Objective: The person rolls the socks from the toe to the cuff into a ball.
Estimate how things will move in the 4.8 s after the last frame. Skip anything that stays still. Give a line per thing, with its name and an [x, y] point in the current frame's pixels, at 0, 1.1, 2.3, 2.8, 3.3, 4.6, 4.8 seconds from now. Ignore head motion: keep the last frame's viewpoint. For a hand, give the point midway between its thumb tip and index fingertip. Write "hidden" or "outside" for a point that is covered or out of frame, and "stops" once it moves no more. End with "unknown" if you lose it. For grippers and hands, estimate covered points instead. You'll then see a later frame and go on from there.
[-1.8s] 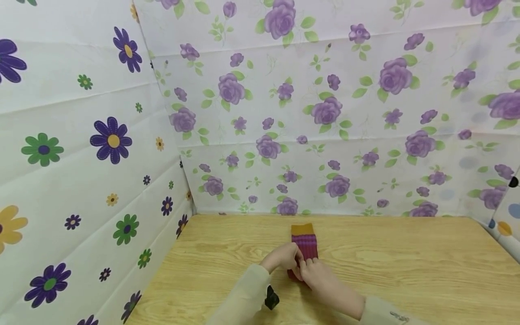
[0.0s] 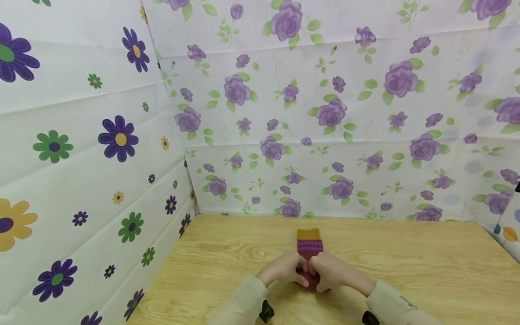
left hand: [304, 276] [305, 275] [303, 269] [302, 269] [300, 265] [303, 268] [303, 268]

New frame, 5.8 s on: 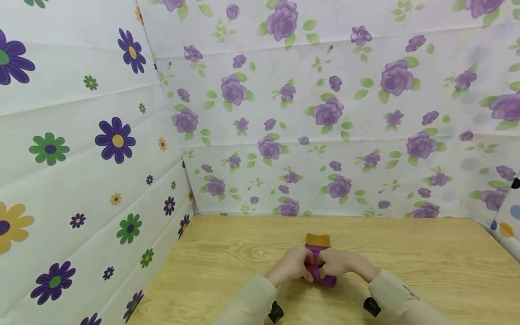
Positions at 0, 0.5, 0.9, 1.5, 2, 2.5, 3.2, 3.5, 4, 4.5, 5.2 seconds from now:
left hand: [308, 270] [308, 266] [307, 263] [308, 260] [308, 257] [303, 262] [310, 260] [313, 275] [312, 275] [312, 273] [312, 270]
right hand: [318, 272] [315, 270] [312, 261] [315, 266] [317, 265] [314, 273] stops

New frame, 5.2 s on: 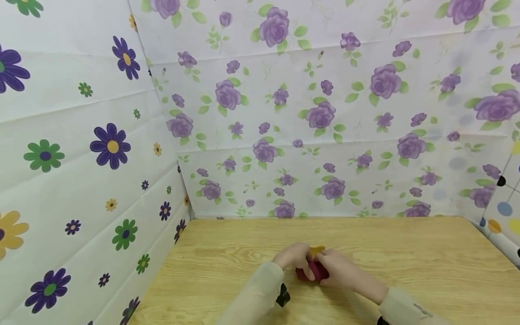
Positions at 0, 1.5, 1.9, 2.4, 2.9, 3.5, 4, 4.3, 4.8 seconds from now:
maroon and purple socks with mustard cuffs: [315, 267] [312, 264] [312, 263] [312, 260] [313, 260] [314, 259] stops
left hand: [308, 270] [309, 266] [308, 263] [305, 260] [305, 253] stops
right hand: [313, 270] [314, 266] [313, 263] [312, 258] [313, 255] [314, 252] stops

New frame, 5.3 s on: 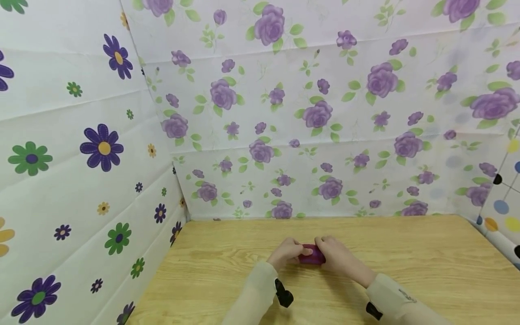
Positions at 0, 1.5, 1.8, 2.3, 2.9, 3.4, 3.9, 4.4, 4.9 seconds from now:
maroon and purple socks with mustard cuffs: [311, 255] [316, 259] [314, 262] [314, 250] [313, 241] [312, 241] [312, 239] stops
left hand: [304, 250] [308, 262] [307, 264] [309, 247] [309, 232] [308, 233] [307, 229] [311, 231] [305, 230]
right hand: [315, 253] [310, 256] [310, 262] [308, 249] [309, 239] [310, 233] stops

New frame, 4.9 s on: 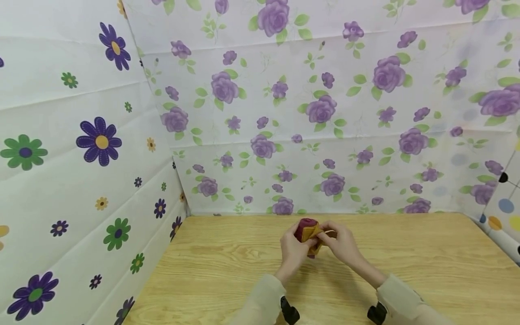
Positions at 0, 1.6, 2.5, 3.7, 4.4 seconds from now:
maroon and purple socks with mustard cuffs: [310, 236] [325, 253] [312, 238] [304, 221] [308, 223]
left hand: [307, 227] [321, 249] [307, 227] [294, 212] [299, 215]
right hand: [312, 230] [313, 238] [317, 222] [307, 225] [317, 219]

